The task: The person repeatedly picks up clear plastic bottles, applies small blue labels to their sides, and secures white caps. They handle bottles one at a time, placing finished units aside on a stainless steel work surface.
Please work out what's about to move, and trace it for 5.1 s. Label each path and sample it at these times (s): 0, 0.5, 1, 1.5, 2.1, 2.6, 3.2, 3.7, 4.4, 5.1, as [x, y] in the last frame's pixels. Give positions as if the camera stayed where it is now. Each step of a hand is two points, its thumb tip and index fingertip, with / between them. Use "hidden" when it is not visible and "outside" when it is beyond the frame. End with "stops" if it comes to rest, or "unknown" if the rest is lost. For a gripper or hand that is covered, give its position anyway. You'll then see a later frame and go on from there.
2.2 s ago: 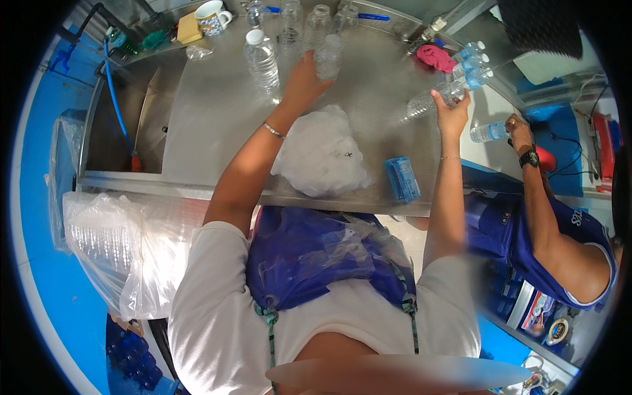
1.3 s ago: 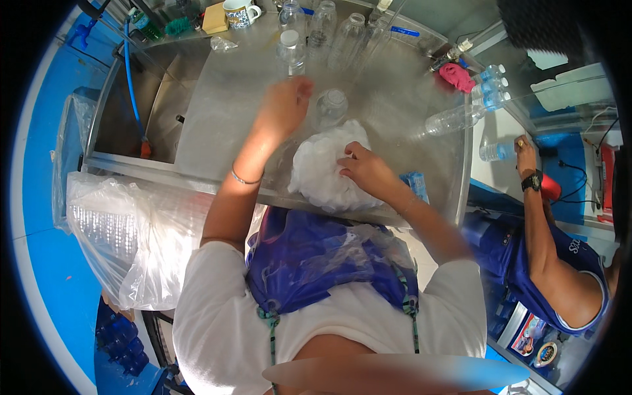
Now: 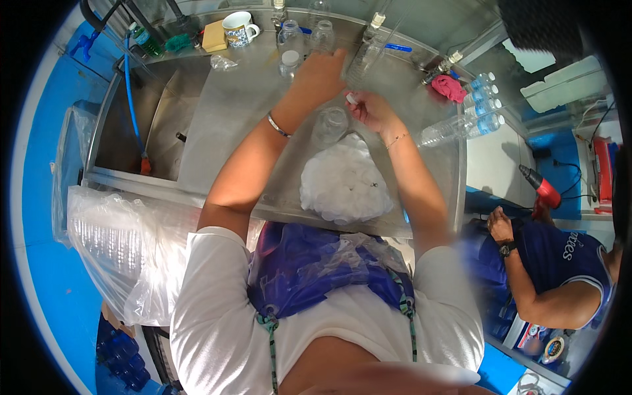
clear plastic bottle: [330, 126] [330, 126] [330, 126] [318, 125] [292, 119] [330, 122] [378, 181] [391, 183] [423, 134] [406, 123]
clear plastic bottle: [336, 75] [358, 83] [351, 98] [359, 90] [365, 106] [351, 94] stops
white bottle cap: [352, 98] [337, 111] [328, 114] [320, 113] [294, 101] [348, 90] [433, 132] [441, 127] [448, 123] [425, 109]
left hand: [342, 81]/[341, 58] [364, 98]/[363, 69] [357, 88]/[354, 58] [324, 147]/[306, 113] [307, 139]/[287, 117] [330, 161]/[321, 124] [357, 196]/[395, 194] [377, 213]/[393, 196] [407, 165]/[401, 126] [419, 160]/[421, 159]
right hand: [354, 95]/[345, 93] [344, 123]/[338, 103] [355, 99]/[377, 69] [363, 86]/[375, 68] [387, 93]/[385, 82] [364, 97]/[382, 73] [442, 143]/[427, 122] [439, 150]/[436, 143] [442, 165]/[437, 162] [426, 165]/[432, 157]

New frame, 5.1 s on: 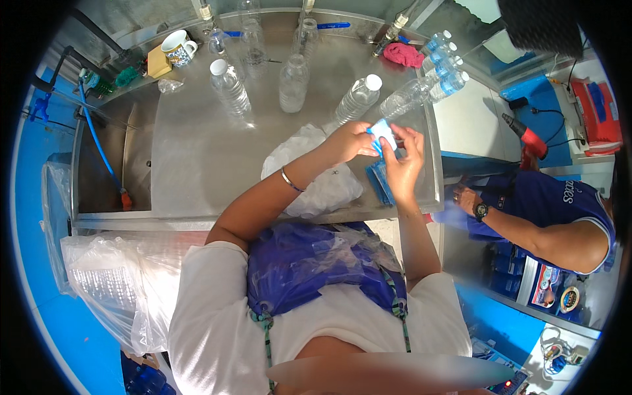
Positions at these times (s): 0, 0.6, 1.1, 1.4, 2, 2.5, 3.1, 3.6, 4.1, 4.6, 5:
clear plastic bottle: [357, 101] [352, 103] [366, 109] [430, 134] [469, 122] stops
clear plastic bottle: [229, 88] [229, 88] [229, 88] [229, 88] [229, 88] [229, 88] [226, 87] [236, 85] [271, 135] [412, 131] [423, 138]
white bottle cap: [373, 82] [386, 88] [395, 94] [461, 124] hidden hidden hidden hidden hidden hidden hidden
blue label sleeve: [381, 136] [374, 85] [371, 104] [440, 130] [474, 121] stops
blue label sleeve: hidden hidden hidden hidden [386, 173] [357, 145] [246, 52] [238, 84] [285, 120] [421, 129] [432, 135]
left hand: [377, 136]/[381, 134] [369, 104]/[356, 64] [366, 124]/[364, 83] [328, 127]/[331, 112] [322, 140]/[328, 125] [340, 157]/[348, 145] [229, 91]/[202, 71] [250, 99]/[221, 71] [259, 165]/[286, 144] [329, 149]/[333, 115] [336, 158]/[344, 136]
right hand: [387, 140]/[391, 130] [391, 92]/[389, 82] [387, 95]/[398, 91] [451, 120]/[463, 121] [387, 182]/[390, 173] [366, 156]/[369, 143] [241, 65]/[240, 55] [221, 77]/[226, 60] [284, 58]/[293, 66] [435, 111]/[442, 115] [439, 124]/[454, 120]

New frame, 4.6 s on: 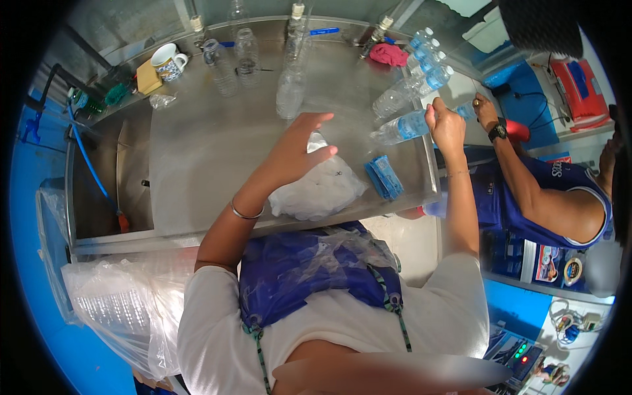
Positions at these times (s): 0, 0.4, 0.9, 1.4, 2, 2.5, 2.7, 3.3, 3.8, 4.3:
clear plastic bottle: [405, 127] [415, 133] [438, 96] stops
blue label sleeve: [413, 124] [423, 129] [443, 93] stops
left hand: [333, 151]/[333, 118] [339, 159]/[344, 137] [272, 125]/[267, 103] [55, 152]/[58, 150] [67, 167]/[66, 164] [118, 131]/[119, 120] [177, 129]/[182, 118] [294, 161]/[286, 149] [293, 162]/[284, 151] [269, 133]/[264, 120]
right hand: [426, 106]/[433, 110] [430, 118]/[443, 113] [344, 92]/[340, 79] [91, 104]/[100, 118] [96, 124]/[104, 119] [143, 163]/[142, 157] [209, 166]/[208, 153] [316, 179]/[317, 172] [316, 172]/[319, 168] [351, 148]/[344, 142]

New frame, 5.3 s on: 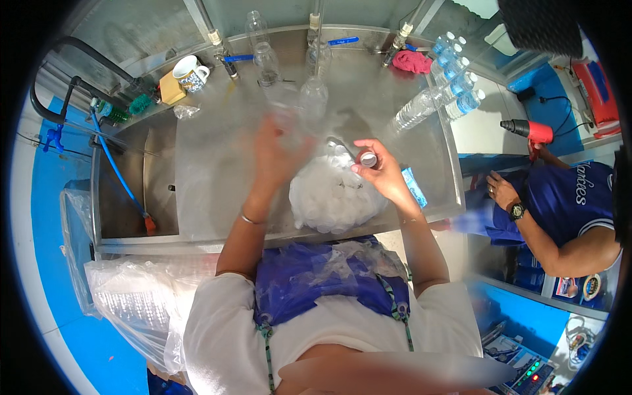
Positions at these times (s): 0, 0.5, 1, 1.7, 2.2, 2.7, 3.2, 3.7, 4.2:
clear plastic bottle: [313, 102] [313, 102] [314, 99] [316, 90] [316, 87] [304, 90] [313, 88] [283, 108] [255, 109]
clear plastic bottle: [284, 111] [359, 114] [332, 99] [332, 99] [332, 99] [332, 99] [332, 99] [341, 95] [299, 91]
white bottle cap: [368, 159] [369, 121] [366, 117] [330, 118] [325, 115] [321, 111] [333, 59] [284, 90] [251, 95]
left hand: [306, 136]/[280, 109] [352, 142]/[336, 111] [329, 114]/[302, 88] [327, 112]/[305, 84] [322, 117]/[300, 86] [310, 119]/[286, 88] [319, 118]/[299, 89] [297, 128]/[268, 104] [273, 125]/[243, 109]
right hand: [355, 166]/[357, 145] [353, 121]/[369, 103] [353, 109]/[366, 103] [328, 110]/[326, 105] [321, 104]/[316, 99] [326, 101]/[317, 95] [339, 62]/[339, 47] [348, 70]/[381, 49] [309, 90]/[330, 65]

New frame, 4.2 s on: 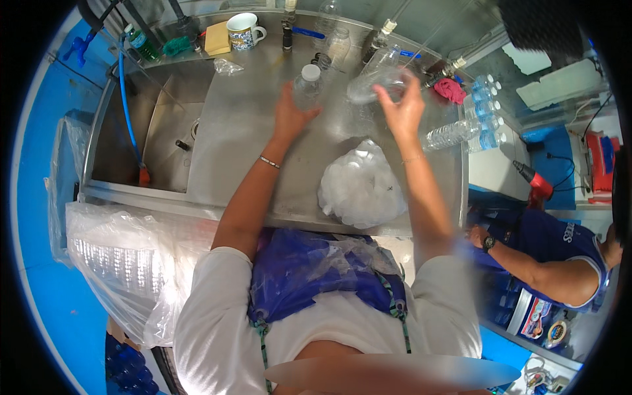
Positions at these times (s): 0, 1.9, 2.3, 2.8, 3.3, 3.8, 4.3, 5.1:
clear plastic bottle: [307, 87] [404, 204] [433, 216] [465, 182] [475, 181] stops
clear plastic bottle: [379, 86] [368, 103] stops
white bottle cap: [311, 72] [461, 172] [485, 201] [489, 178] stops
white bottle cap: hidden hidden hidden hidden hidden [393, 180] [437, 161] [494, 136]
left hand: [319, 108]/[294, 83] [401, 215]/[415, 200] [423, 233]/[437, 231] [448, 174]/[448, 137] [445, 145]/[441, 117] [441, 148]/[439, 123] [452, 144]/[450, 117] [452, 144]/[450, 119]
right hand: [372, 87]/[397, 72] [459, 157]/[446, 155] [483, 193]/[470, 186] [484, 170]/[489, 173] [402, 190]/[398, 184] [394, 186]/[397, 185] [441, 131]/[438, 127] [492, 138]/[499, 132]

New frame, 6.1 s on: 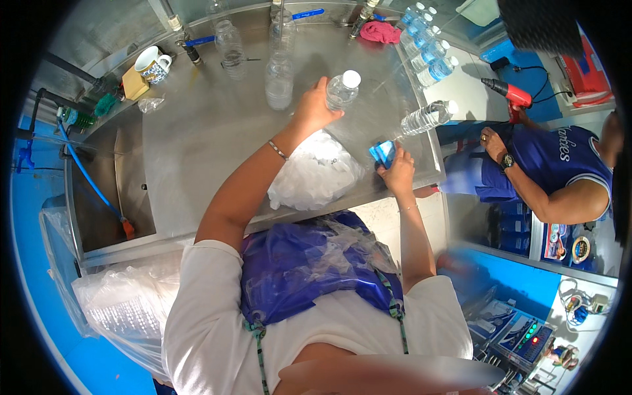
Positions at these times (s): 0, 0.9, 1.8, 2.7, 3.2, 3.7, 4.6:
clear plastic bottle: [341, 93] [339, 95] [228, 107] [238, 97] [239, 101] [239, 101] [234, 97]
clear plastic bottle: [281, 32] [281, 32] [281, 32] [399, 64] [412, 55] [387, 75] [393, 70]
clear plastic bottle: [230, 48] [230, 48] [230, 48] [230, 48] [197, 104] [204, 59] [213, 59]
white bottle cap: [351, 79] [350, 81] [222, 93] [237, 81] [235, 81] [235, 81] [228, 80]
stack of blue labels: [383, 154] [427, 152] stops
left hand: [342, 114]/[329, 86] [344, 115]/[331, 88] [245, 118]/[222, 102] [249, 113]/[227, 92] [200, 103]/[186, 97] [218, 88]/[223, 63] [253, 113]/[232, 94]
right hand: [382, 169]/[399, 141] [366, 71]/[366, 62] [296, 43]/[315, 17] [385, 77]/[413, 70] [402, 58]/[428, 51] [404, 60]/[411, 64] [391, 65]/[419, 59]

